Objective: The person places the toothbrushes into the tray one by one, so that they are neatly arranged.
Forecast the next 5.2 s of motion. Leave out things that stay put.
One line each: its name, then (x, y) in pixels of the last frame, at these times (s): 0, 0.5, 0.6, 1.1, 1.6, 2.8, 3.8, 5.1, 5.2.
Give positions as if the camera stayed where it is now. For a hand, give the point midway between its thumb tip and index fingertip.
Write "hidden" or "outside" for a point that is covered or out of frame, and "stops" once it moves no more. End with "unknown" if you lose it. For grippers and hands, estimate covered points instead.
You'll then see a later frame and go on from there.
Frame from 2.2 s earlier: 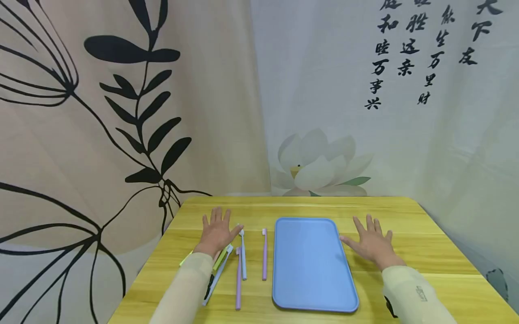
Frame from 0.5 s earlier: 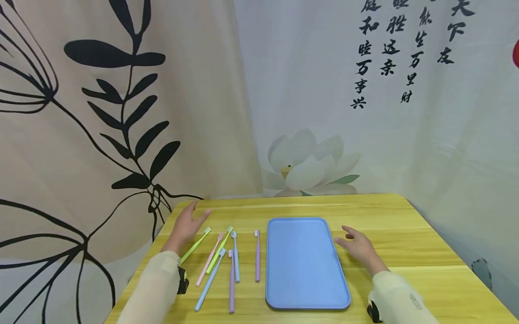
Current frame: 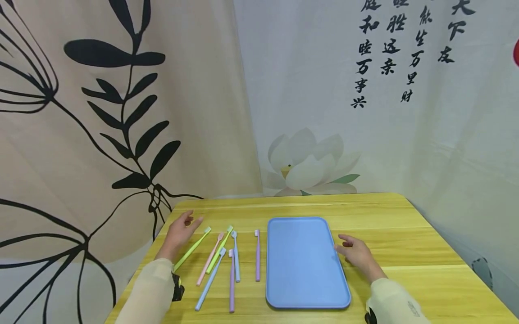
green toothbrush: (193, 248) (193, 248) (193, 248) (193, 248) (193, 248) (190, 247) (190, 247) (221, 216) (225, 214)
left hand: (192, 213) (188, 223) (188, 224) (184, 231) (183, 235) (187, 243) (189, 247) (216, 215) (221, 212)
right hand: (332, 241) (331, 249) (331, 250) (332, 253) stops

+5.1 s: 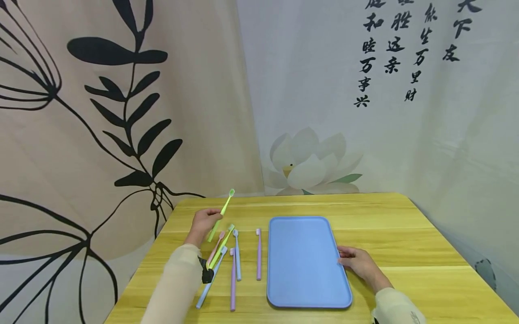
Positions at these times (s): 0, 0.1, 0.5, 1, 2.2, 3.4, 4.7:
green toothbrush: (221, 215) (226, 213) (249, 211) (272, 216) (312, 239) (323, 252) (323, 255)
left hand: (218, 213) (223, 211) (246, 208) (268, 214) (308, 236) (318, 249) (312, 239)

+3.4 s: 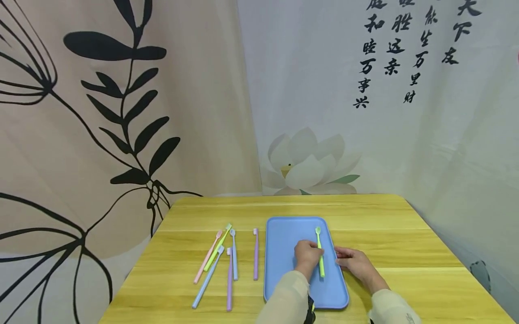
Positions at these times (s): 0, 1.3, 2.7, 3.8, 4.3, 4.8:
left hand: (316, 249) (310, 239) (237, 204) (201, 220) (199, 232) (202, 242)

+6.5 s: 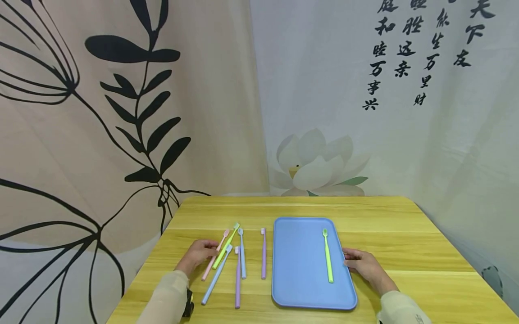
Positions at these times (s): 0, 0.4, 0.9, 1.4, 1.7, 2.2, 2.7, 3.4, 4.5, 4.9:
pink toothbrush: (215, 255) (215, 254) (215, 253) (213, 247) (213, 241) (217, 233) (225, 225) (240, 217) (270, 216) (285, 220)
left hand: (214, 249) (214, 249) (214, 249) (211, 242) (211, 235) (214, 228) (222, 220) (237, 212) (266, 212) (281, 216)

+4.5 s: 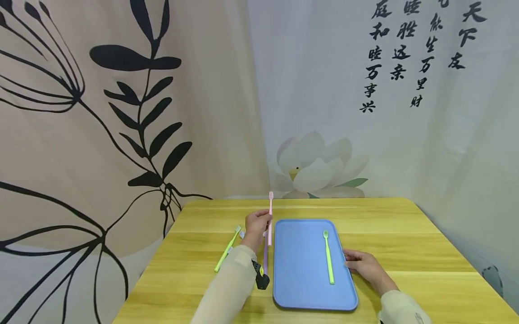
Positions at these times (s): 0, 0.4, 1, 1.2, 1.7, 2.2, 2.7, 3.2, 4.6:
pink toothbrush: (270, 218) (285, 222) (301, 232) (306, 237) (315, 246) (318, 250) (318, 257) stops
left hand: (267, 214) (281, 217) (298, 227) (302, 232) (311, 241) (314, 245) (313, 252) (310, 249) (274, 216)

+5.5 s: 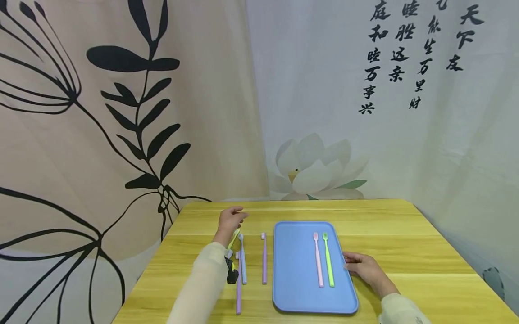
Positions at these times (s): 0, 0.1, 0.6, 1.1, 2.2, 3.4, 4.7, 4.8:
green toothbrush: (232, 243) (232, 243) (232, 243) (232, 243) (226, 251) (225, 250) (238, 225) (241, 223)
left hand: (241, 211) (237, 211) (221, 222) (218, 233) (220, 245) (220, 249) (235, 222) (238, 220)

